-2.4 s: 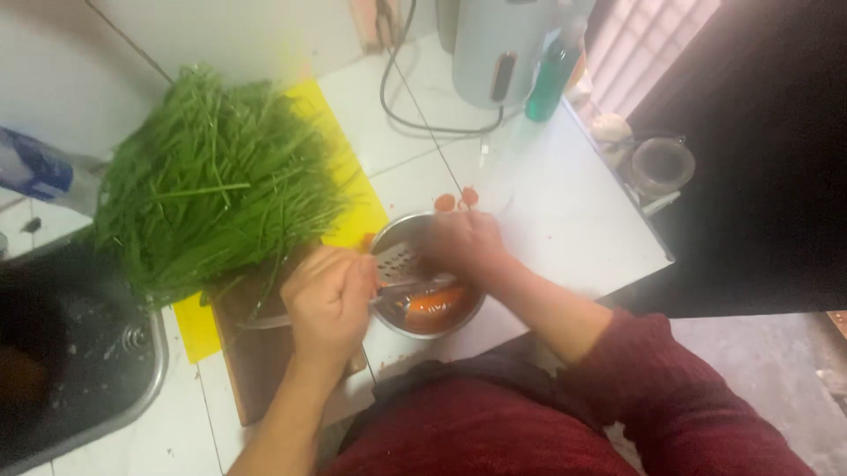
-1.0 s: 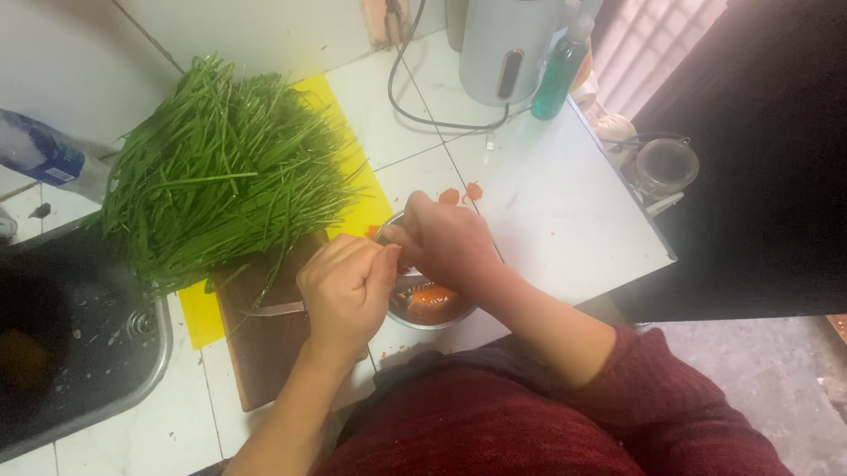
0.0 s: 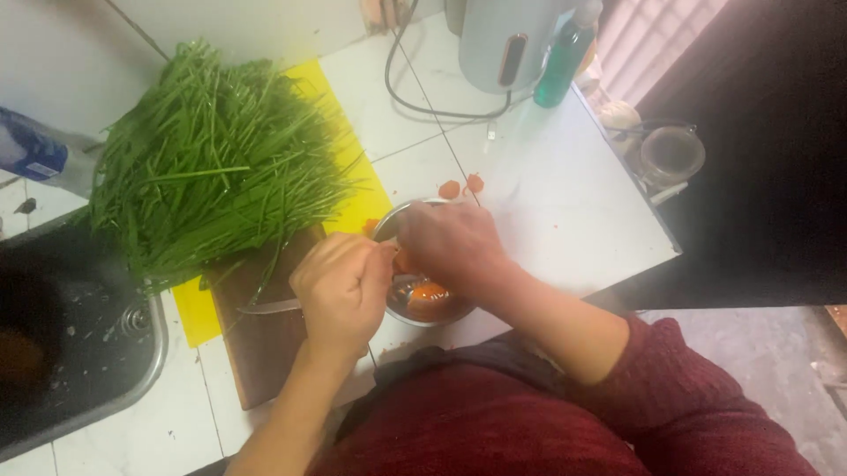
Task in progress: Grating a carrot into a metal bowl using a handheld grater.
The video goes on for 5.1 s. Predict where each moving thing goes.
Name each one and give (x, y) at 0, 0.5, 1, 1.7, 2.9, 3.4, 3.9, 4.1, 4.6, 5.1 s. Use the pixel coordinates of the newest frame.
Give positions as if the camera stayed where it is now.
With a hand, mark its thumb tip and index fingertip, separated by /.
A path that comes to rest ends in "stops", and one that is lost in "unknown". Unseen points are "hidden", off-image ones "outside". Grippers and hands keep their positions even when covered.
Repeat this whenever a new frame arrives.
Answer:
metal grater with black handle: (400, 270) (402, 254) (407, 265) (405, 267) (408, 256) (410, 261) (410, 267) (413, 264) (412, 264) (402, 244)
carrot piece: (404, 260) hidden hidden hidden (418, 249) hidden hidden hidden hidden hidden
left hand: (392, 244)/(382, 269) (385, 239)/(377, 263) (393, 236)/(376, 266) (391, 235)/(374, 262) (399, 239)/(383, 264) (401, 236)/(385, 258) (404, 234)/(392, 252) (405, 246)/(398, 250) (399, 248)/(395, 255) (381, 257)/(385, 263)
right hand: (402, 245)/(419, 237) (423, 240)/(439, 227) (429, 231)/(443, 232) (424, 238)/(439, 231) (419, 236)/(430, 215) (416, 216)/(432, 220) (408, 240)/(411, 233) (425, 231)/(439, 231) (428, 230)/(435, 235) (406, 250)/(416, 229)

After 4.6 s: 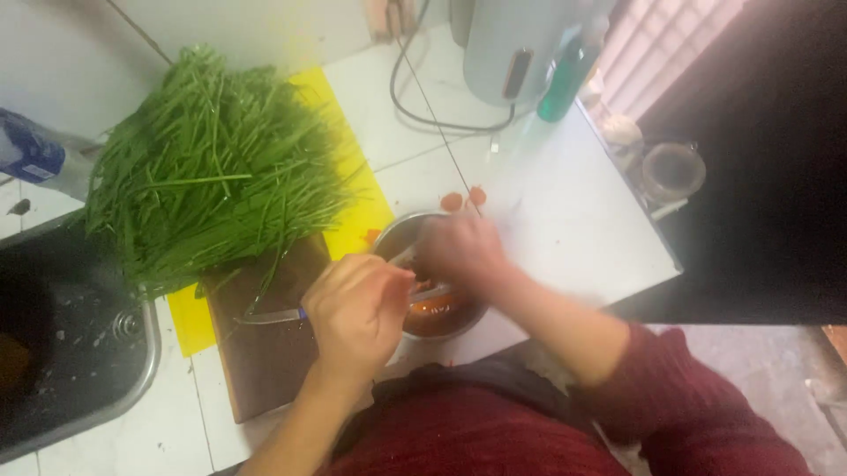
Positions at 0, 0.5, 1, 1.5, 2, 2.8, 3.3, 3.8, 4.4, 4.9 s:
metal grater with black handle: (418, 275) (407, 255) (413, 273) (408, 282) (413, 276) (407, 275) (401, 284) (403, 276) (401, 282) (403, 273)
left hand: (405, 259)/(401, 267) (387, 268)/(390, 274) (386, 265)/(388, 283) (378, 266)/(385, 284) (390, 267)/(381, 293) (391, 263)/(379, 290) (393, 265)/(382, 285) (393, 261)/(381, 286) (391, 265)/(381, 290) (385, 259)/(377, 295)
right hand: (429, 238)/(437, 243) (407, 258)/(417, 237) (429, 240)/(439, 243) (429, 239)/(438, 244) (445, 214)/(428, 233) (425, 238)/(431, 232) (396, 241)/(419, 233) (408, 245)/(404, 238) (403, 247)/(416, 235) (426, 237)/(428, 237)

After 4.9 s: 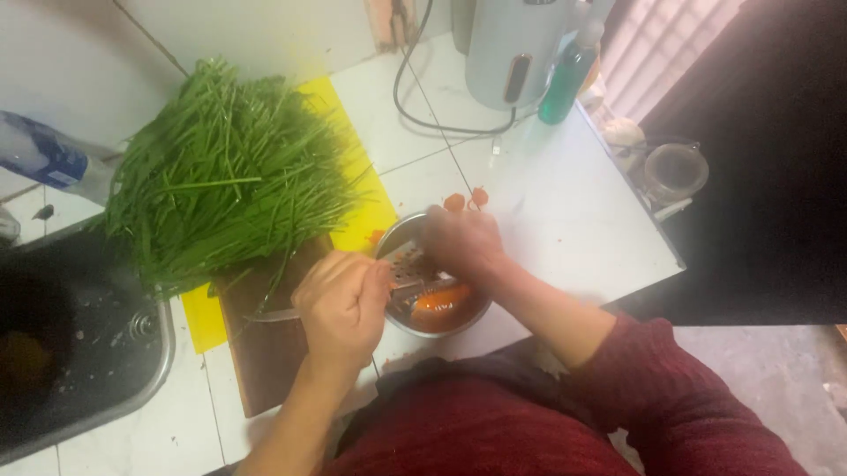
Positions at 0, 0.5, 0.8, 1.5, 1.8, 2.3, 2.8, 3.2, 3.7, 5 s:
metal grater with black handle: (401, 267) (401, 267) (401, 265) (396, 267) (408, 271) (378, 261) (331, 251) (372, 262) (414, 234) (357, 261)
left hand: (383, 253)/(376, 288) (382, 259)/(378, 280) (381, 258)/(379, 286) (381, 266)/(384, 287) (370, 259)/(368, 285) (307, 255)/(323, 281) (185, 251)/(223, 289) (266, 267)/(288, 297) (350, 244)/(347, 275) (168, 286)/(220, 312)
right hand: (427, 236)/(429, 236) (431, 257)/(437, 247) (424, 247)/(443, 235) (409, 247)/(420, 241) (418, 221)/(431, 219) (503, 191)/(507, 211) (490, 225)/(498, 226) (442, 244)/(443, 190) (387, 334)/(370, 243) (450, 185)/(392, 233)

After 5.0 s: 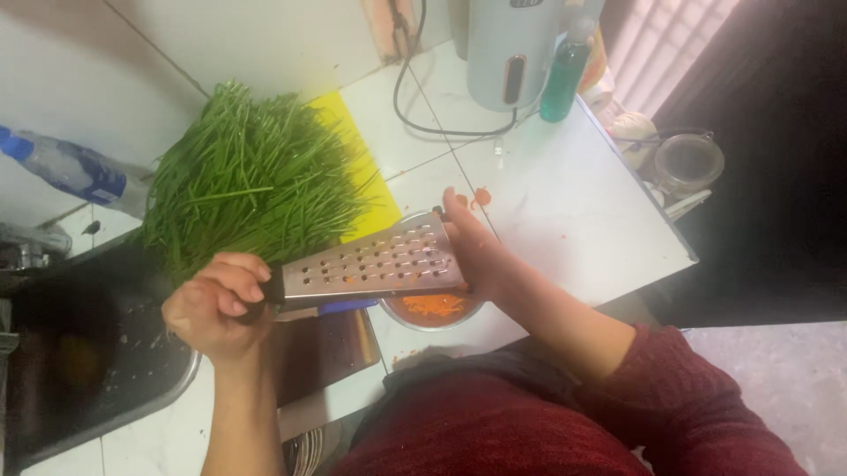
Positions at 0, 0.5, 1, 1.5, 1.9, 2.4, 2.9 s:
metal grater with black handle: (360, 266) (324, 251) (296, 305) (346, 271) (411, 226) (448, 216) (447, 217)
left hand: (187, 290)/(236, 314) (140, 271)/(191, 301) (151, 279)/(194, 291) (147, 232)/(228, 270) (378, 233)/(366, 159) (440, 270)/(385, 219) (447, 268)/(389, 209)
right hand: (451, 191)/(399, 239) (465, 236)/(446, 252) (457, 288)/(440, 267) (479, 248)/(459, 218) (409, 251)/(403, 206) (437, 191)/(440, 167) (439, 196)/(438, 170)

